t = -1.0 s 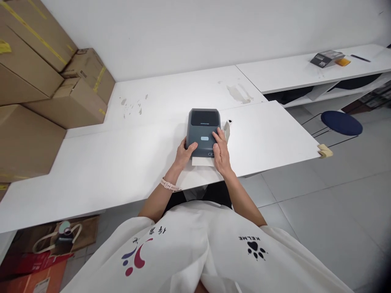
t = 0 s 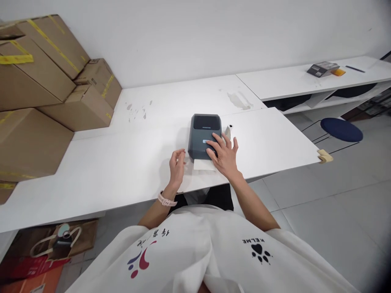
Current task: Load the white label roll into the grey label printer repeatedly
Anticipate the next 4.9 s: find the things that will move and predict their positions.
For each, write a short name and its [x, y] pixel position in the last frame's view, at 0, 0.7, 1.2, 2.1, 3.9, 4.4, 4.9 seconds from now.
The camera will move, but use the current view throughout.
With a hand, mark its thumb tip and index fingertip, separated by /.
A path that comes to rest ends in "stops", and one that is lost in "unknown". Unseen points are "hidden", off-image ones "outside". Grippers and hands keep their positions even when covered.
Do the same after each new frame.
grey label printer: [205, 137] [207, 135] [206, 125] [206, 120] stops
large white label roll: [204, 165] [204, 165] [204, 165] [220, 126] [246, 134] stops
small white label roll: [229, 129] [229, 129] [229, 129] hidden [221, 119] [200, 137] [199, 139]
left hand: [183, 153]/[185, 152] [182, 136]/[189, 129] [193, 139]/[192, 133] stops
right hand: [208, 150]/[206, 143] [227, 139]/[229, 122] [222, 77]/[234, 62] [224, 140]/[215, 120] [222, 124]/[221, 123] [202, 139]/[201, 137] [201, 155]/[197, 151]

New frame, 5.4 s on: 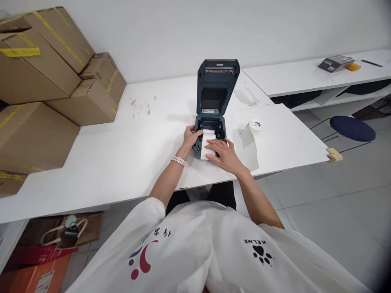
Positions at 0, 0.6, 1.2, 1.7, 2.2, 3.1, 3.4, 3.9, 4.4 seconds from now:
grey label printer: [212, 112] [212, 111] [212, 110] [212, 114] [212, 132] [211, 132] [211, 133] [213, 130] [212, 114]
small white label roll: [208, 135] [209, 135] [210, 135] [210, 136] [210, 158] [214, 159] [212, 159] [216, 145] [216, 145]
left hand: [202, 130]/[197, 127] [204, 131]/[197, 126] [205, 132]/[198, 127] [211, 156]/[193, 139] [204, 133]/[195, 128] [209, 157]/[206, 165] [202, 156]/[202, 165] [188, 133]/[198, 128] [203, 133]/[197, 122]
right hand: [207, 155]/[205, 149] [212, 153]/[205, 149] [210, 164]/[206, 151] [249, 48]/[228, 55] [221, 138]/[227, 126] [219, 140]/[229, 130] [214, 135]/[228, 119] [237, 130]/[234, 120] [229, 91]/[231, 79]

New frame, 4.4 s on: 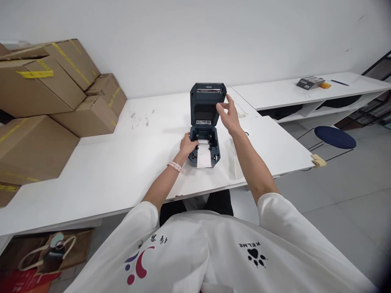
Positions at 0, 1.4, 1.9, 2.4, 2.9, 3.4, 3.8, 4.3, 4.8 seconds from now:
large white label roll: [246, 135] [246, 135] [245, 132] [214, 119] [197, 134] [198, 138] [198, 137] [200, 139] [201, 140]
small white label roll: [203, 145] [225, 131] [225, 136] stops
left hand: [198, 142]/[192, 133] [191, 142]/[194, 134] [191, 142]/[194, 134] [192, 142]/[193, 134] [191, 143]/[194, 135] [191, 143]/[195, 135] [192, 142]/[193, 133] [193, 140]/[193, 134] [200, 154]/[192, 145]
right hand: [218, 106]/[219, 96] [229, 137]/[222, 134] [250, 144]/[247, 132] [218, 137]/[214, 126] [210, 144]/[205, 133] [205, 145]/[201, 134] [202, 158]/[197, 152] [200, 160]/[195, 152] [205, 153]/[203, 152]

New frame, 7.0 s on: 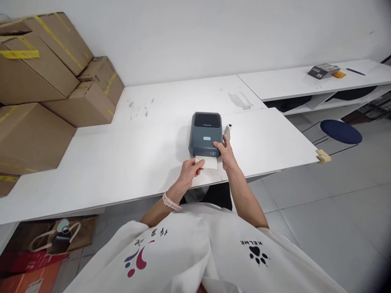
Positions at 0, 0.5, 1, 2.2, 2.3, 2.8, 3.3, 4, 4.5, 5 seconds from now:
grey label printer: hidden hidden [207, 132] [207, 115] stops
large white label roll: [207, 163] [206, 164] [206, 164] [203, 131] [217, 129] [255, 131] [251, 130] stops
small white label roll: [229, 129] [229, 129] [229, 129] [229, 129] [229, 129] [229, 129] [229, 129] [217, 117] [203, 135] [203, 137]
left hand: [206, 162]/[200, 169] [188, 147]/[187, 142] unknown

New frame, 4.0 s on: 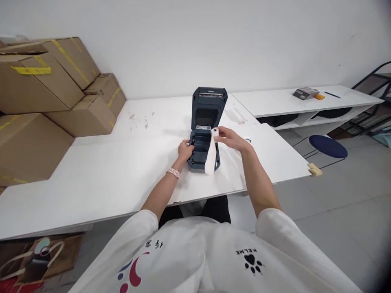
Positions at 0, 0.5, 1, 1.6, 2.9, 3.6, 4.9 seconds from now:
grey label printer: [206, 130] [205, 130] [205, 130] [205, 130] hidden [204, 149] [205, 142]
small white label roll: [214, 133] [201, 148] [201, 150] stops
left hand: [193, 148]/[191, 142] [193, 149]/[191, 143] [198, 147]/[192, 141] [198, 147]/[193, 141] [184, 146]/[183, 144] [197, 159]/[190, 155] [186, 135]/[190, 131]
right hand: [214, 139]/[212, 133] [202, 149]/[199, 146] [200, 160]/[197, 156] [197, 172]/[197, 163] unknown

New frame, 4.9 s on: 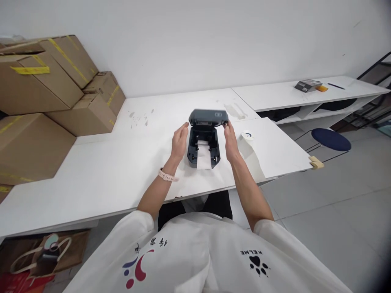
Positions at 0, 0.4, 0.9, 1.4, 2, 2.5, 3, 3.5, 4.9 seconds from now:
grey label printer: [205, 136] [205, 124] [205, 124] [206, 124] [205, 125] [205, 125] [205, 126] [206, 121] [205, 124]
large white label roll: [246, 138] [246, 138] [246, 138] [246, 138] [246, 138] [252, 133] [220, 120] [196, 132] [199, 136]
small white label roll: [203, 146] [203, 146] [202, 143] [239, 129] [233, 131] [222, 141] stops
left hand: [186, 129]/[190, 125] [197, 141]/[191, 134] [192, 141]/[192, 134] stops

